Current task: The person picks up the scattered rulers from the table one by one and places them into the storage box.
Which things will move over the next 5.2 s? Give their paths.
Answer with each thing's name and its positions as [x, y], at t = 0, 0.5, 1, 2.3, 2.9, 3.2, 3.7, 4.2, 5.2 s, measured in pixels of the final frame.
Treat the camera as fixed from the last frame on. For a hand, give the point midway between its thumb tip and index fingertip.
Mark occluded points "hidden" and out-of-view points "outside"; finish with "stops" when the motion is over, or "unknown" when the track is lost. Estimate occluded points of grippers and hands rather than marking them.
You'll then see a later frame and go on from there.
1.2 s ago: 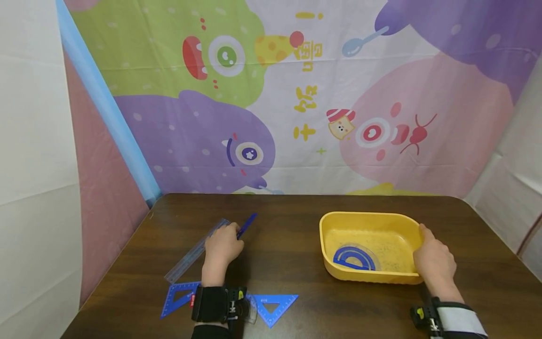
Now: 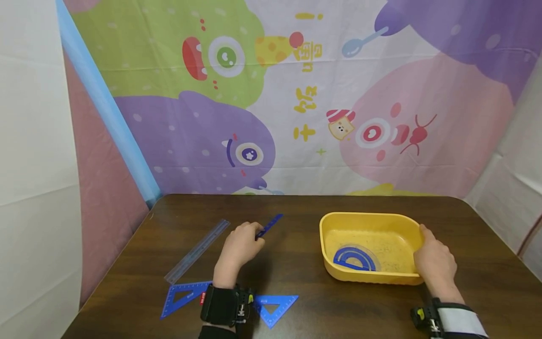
blue stencil ruler: [263, 231] [271, 231] [282, 227] [304, 238] [305, 237] [310, 242] [312, 243] [323, 249] [334, 251]
left hand: [261, 232] [269, 230] [280, 227] [301, 236] [303, 236] [306, 239] [307, 241] [314, 245] [303, 237]

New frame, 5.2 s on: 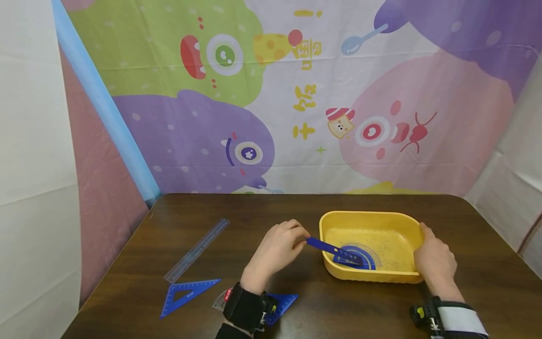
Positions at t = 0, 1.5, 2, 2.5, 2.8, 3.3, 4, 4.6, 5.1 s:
blue stencil ruler: [334, 250] [366, 260] stops
left hand: [303, 236] [309, 242] [282, 231] [262, 226] [249, 222] [236, 220] [221, 230] [215, 237] [204, 244]

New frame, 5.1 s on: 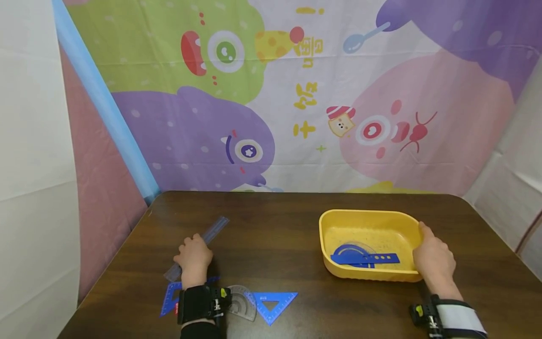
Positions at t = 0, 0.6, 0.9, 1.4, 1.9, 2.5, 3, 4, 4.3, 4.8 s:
clear straight ruler: [197, 249] [203, 249] [205, 248] [224, 254] [225, 252] [218, 249] [219, 249] [219, 244] [221, 238] [242, 231]
long blue set square: [176, 294] [175, 301] [173, 302] [173, 300] [177, 298] hidden hidden [195, 300] stops
left hand: [203, 242] [201, 242] [201, 243] [208, 239] [221, 248] [219, 248] [219, 246] [219, 243] [223, 235] [243, 226]

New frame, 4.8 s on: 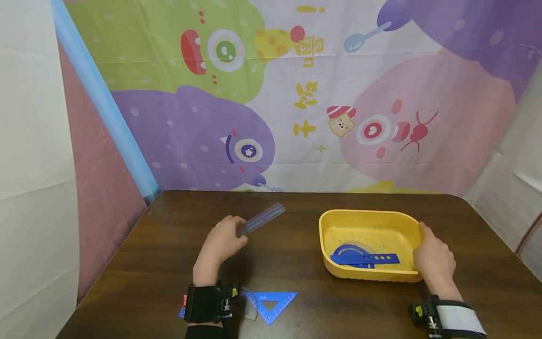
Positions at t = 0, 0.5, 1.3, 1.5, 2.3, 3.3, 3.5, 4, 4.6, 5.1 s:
clear straight ruler: [241, 231] [251, 229] [270, 231] [277, 232] [294, 236] [316, 248] [324, 252] [328, 253] [328, 252] [338, 249]
left hand: [243, 226] [254, 225] [274, 227] [279, 229] [296, 235] [314, 248] [322, 253] [322, 253] [315, 247] [315, 243]

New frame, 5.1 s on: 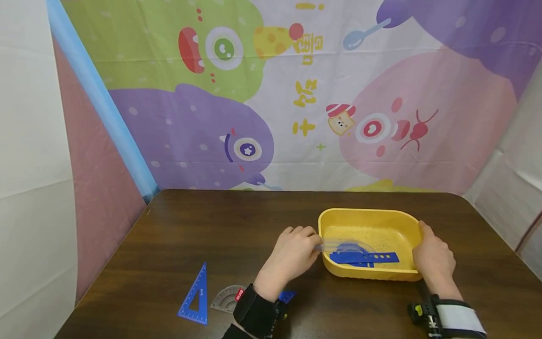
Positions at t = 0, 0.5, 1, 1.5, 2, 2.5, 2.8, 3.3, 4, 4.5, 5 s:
clear straight ruler: [337, 248] [371, 251] stops
left hand: [314, 242] [309, 241] [301, 241] [291, 241] [296, 253] [291, 267] [289, 276] [284, 287] [279, 293] [276, 291] [272, 291]

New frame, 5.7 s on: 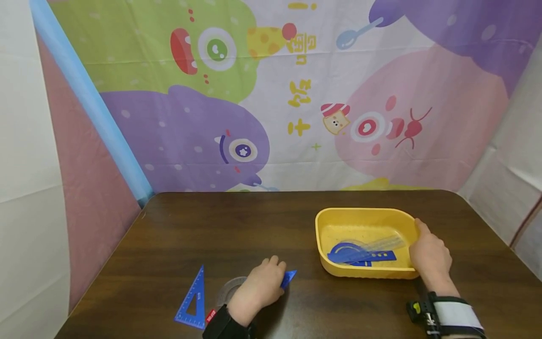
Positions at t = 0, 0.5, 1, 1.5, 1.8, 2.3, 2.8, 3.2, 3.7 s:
blue isosceles set square: [283, 282] [281, 280] [283, 279] [284, 277] [284, 273] [287, 272] [290, 262] [293, 256] [317, 252]
left hand: [280, 277] [283, 279] [285, 280] [282, 277] [279, 278] [281, 278] [287, 268] [289, 262] [307, 255]

